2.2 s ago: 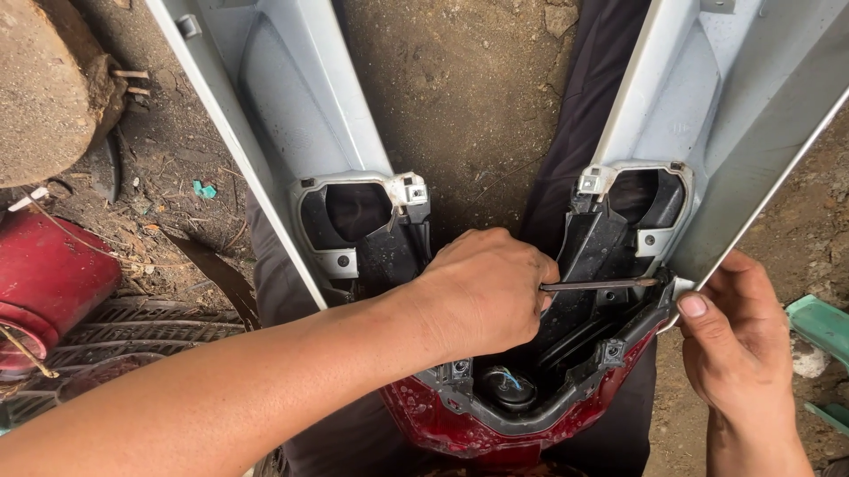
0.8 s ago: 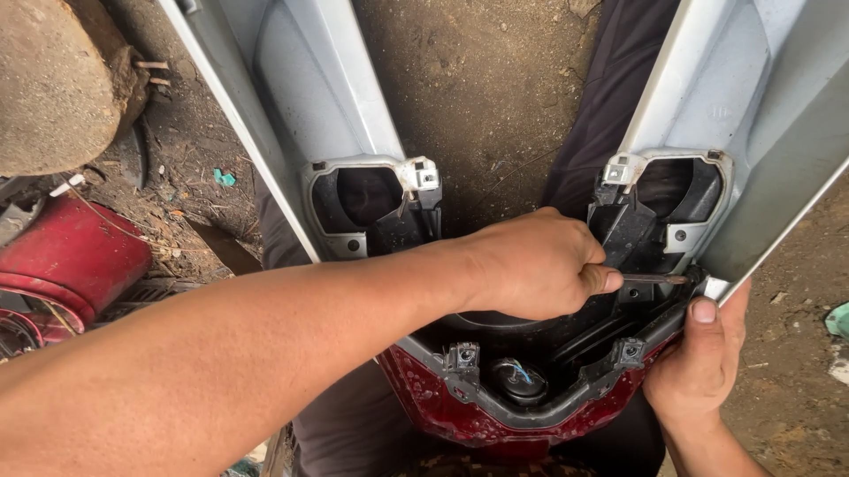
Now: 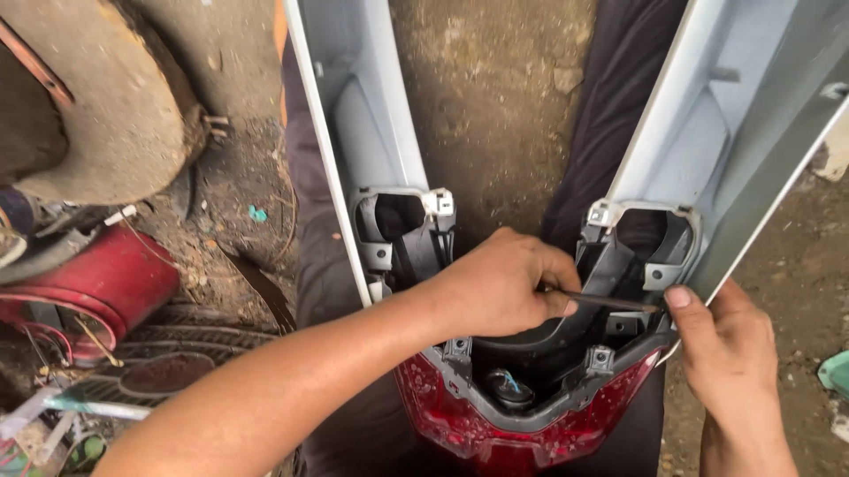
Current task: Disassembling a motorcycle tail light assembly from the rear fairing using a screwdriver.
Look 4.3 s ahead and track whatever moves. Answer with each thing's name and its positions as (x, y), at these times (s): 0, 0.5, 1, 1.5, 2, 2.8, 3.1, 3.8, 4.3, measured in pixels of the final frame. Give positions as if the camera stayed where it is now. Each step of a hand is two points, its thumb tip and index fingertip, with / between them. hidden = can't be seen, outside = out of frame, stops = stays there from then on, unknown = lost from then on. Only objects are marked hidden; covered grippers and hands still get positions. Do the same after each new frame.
white rear fairing with red tail light: (517, 413) (519, 399) (520, 403) (525, 416) (519, 417) (521, 420) (518, 420) (530, 386) (511, 260)
screwdriver: (597, 299) (601, 300) (603, 290) (604, 298) (609, 301) (622, 303) (609, 301) (618, 276) (603, 211)
left hand: (562, 303)/(567, 301) (570, 309)/(573, 308) (574, 293)/(557, 288) (575, 304)/(566, 292) (599, 307)/(563, 302) (606, 318)/(571, 333) (573, 301)/(570, 306) (591, 276)/(568, 282) (578, 222)/(558, 217)
right hand: (683, 304)/(678, 285) (678, 295)/(665, 275) (680, 280)/(707, 275) (736, 269)/(733, 199) (694, 268)/(702, 196) (703, 282)/(725, 199) (688, 273)/(714, 198) (695, 242)/(725, 164) (647, 186)/(690, 134)

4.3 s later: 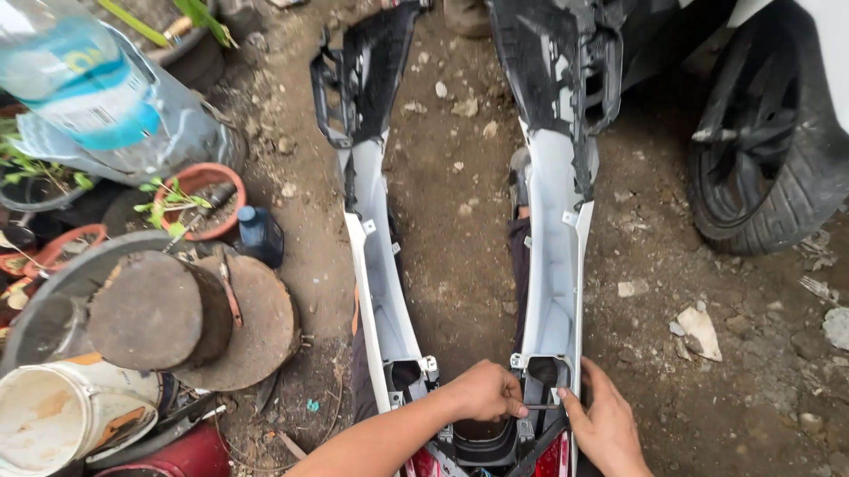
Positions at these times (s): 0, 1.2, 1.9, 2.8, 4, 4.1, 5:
white rear fairing with red tail light: (491, 457) (485, 475) outside outside stops
left hand: (522, 415)/(511, 413) (530, 414)/(526, 406) (537, 411)/(533, 413) (541, 408)/(543, 410) (537, 408)/(542, 404) (537, 408)/(541, 406) (536, 403)/(537, 395)
right hand: (567, 393)/(585, 362) (552, 406)/(550, 399) (554, 410)/(549, 385) (558, 410)/(553, 371) (556, 409)/(550, 373) stops

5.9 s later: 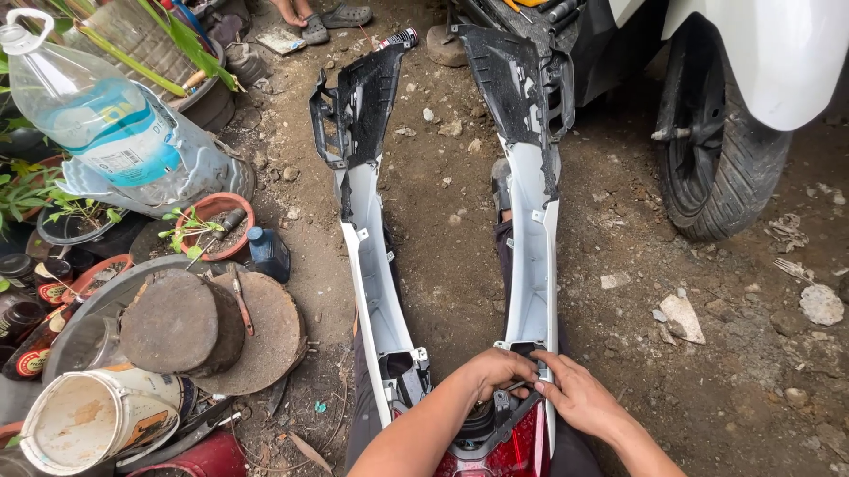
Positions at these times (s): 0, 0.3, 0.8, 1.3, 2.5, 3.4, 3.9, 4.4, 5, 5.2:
white rear fairing with red tail light: (480, 453) (492, 435) (522, 321) (520, 321) (524, 368) (524, 368) (512, 386) (481, 441) (440, 476) outside
screwdriver: (532, 384) (529, 377) hidden hidden (651, 456) hidden hidden hidden hidden hidden
left hand: (531, 377)/(535, 374) (527, 373)/(532, 368) (524, 367)/(528, 367) (515, 362)/(517, 370) (633, 448)/(615, 455) (556, 390)/(584, 412) (564, 460)/(557, 439) (418, 403)/(419, 385) (392, 348)/(352, 322) (390, 356)/(357, 319)
right hand: (543, 381)/(536, 354) (540, 376)/(534, 352) (537, 370)/(532, 348) (536, 369)/(531, 348) (685, 471)/(687, 458) outside/(567, 455) outside unknown

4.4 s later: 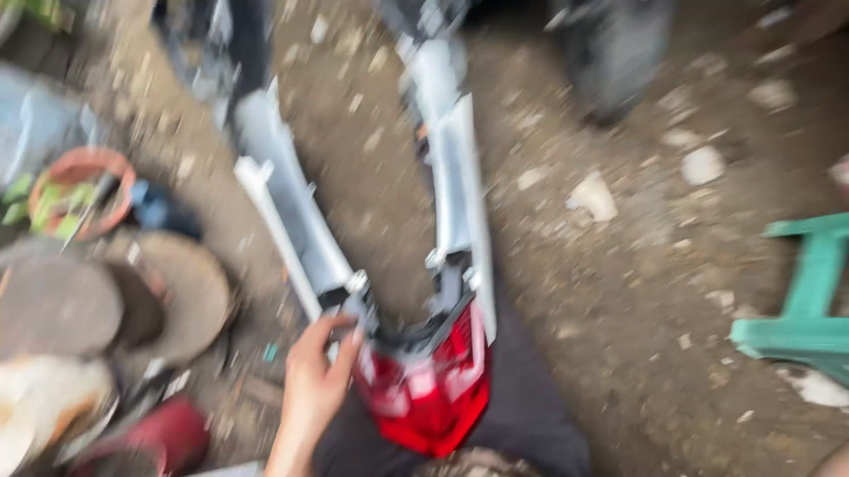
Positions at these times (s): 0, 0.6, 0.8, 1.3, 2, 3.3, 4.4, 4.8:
white rear fairing with red tail light: (422, 364) (389, 405) (382, 410) (360, 403) (353, 403) (420, 320) (385, 288) (384, 327)
left hand: (354, 345)/(352, 328) (323, 296)/(274, 279) (323, 304)/(280, 275) (318, 310)/(278, 274) (316, 309)/(277, 272) (334, 350)/(363, 311) (291, 337)/(313, 297) (319, 363)/(340, 317)

